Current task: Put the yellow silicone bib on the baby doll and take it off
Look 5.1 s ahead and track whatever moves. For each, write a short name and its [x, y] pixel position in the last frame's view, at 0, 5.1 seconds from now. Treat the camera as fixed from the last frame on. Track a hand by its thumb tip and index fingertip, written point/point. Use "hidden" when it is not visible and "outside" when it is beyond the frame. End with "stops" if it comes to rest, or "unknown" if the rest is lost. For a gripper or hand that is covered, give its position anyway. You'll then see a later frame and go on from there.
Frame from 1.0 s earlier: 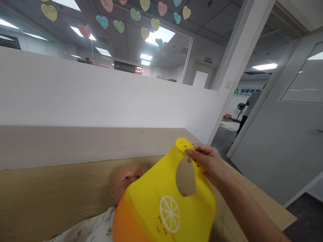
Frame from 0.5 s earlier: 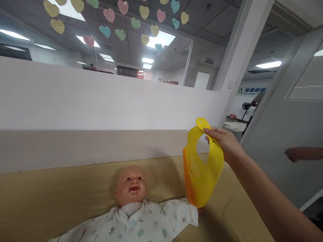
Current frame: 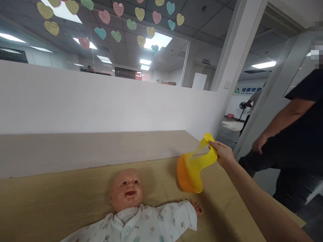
yellow silicone bib with orange pocket: [194, 168] [201, 177]

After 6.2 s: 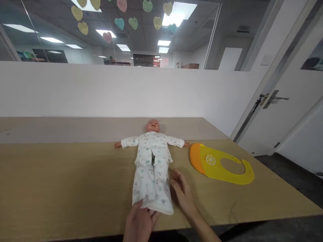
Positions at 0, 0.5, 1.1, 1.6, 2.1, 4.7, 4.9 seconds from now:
left hand: [144, 198]/[150, 186] [154, 238]/[151, 219] [152, 238]/[156, 218] [153, 237]/[159, 218] [157, 217]/[162, 199] unknown
right hand: [174, 181]/[173, 170] [174, 210]/[168, 191] [173, 211]/[167, 193] [172, 210]/[167, 194] [172, 209]/[166, 194] [174, 211]/[171, 195] [174, 211]/[171, 195]

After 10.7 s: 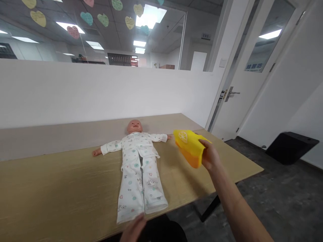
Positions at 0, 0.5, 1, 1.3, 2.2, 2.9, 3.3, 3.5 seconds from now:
yellow silicone bib with orange pocket: [189, 145] [168, 200] [141, 143] [138, 139] [138, 147] [139, 148] stops
baby doll in white pajamas: [139, 155] [139, 155] [139, 155] [139, 155] [139, 155] [138, 145] stops
right hand: [198, 140]/[196, 135] [189, 165]/[180, 145] [159, 113]/[153, 110] [146, 112]/[146, 116] [143, 127]/[143, 129] [140, 128]/[139, 128] [137, 127]/[136, 129] [136, 127]/[135, 128]

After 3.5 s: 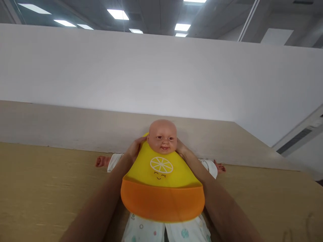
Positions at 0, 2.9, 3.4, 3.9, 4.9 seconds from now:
baby doll in white pajamas: [164, 201] [159, 203] [158, 204] [158, 204] [152, 205]
left hand: [149, 139]/[155, 139] [149, 137]/[146, 140] [150, 138]/[147, 142] [150, 140]/[147, 142] [150, 138]/[151, 141]

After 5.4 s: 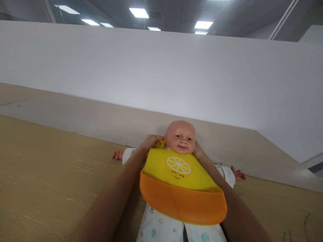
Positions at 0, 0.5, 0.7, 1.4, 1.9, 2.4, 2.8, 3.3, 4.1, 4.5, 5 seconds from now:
yellow silicone bib with orange pocket: [180, 177] [180, 178] [180, 178] [180, 178] [177, 179] [175, 177] [175, 177] [174, 176] [173, 173] [172, 171] [174, 168]
baby doll in white pajamas: [182, 203] [182, 204] [182, 204] [182, 203] [181, 203] [182, 203] [182, 202] [181, 201] [182, 215] stops
left hand: [166, 141]/[164, 144] [165, 146]/[158, 149] [164, 145]/[158, 148] [164, 140]/[163, 142] [166, 141]/[165, 141] [162, 138]/[165, 131] [159, 136]/[163, 133] [159, 135]/[163, 136] [161, 140]/[164, 141] [160, 140]/[162, 143] [159, 147]/[158, 149]

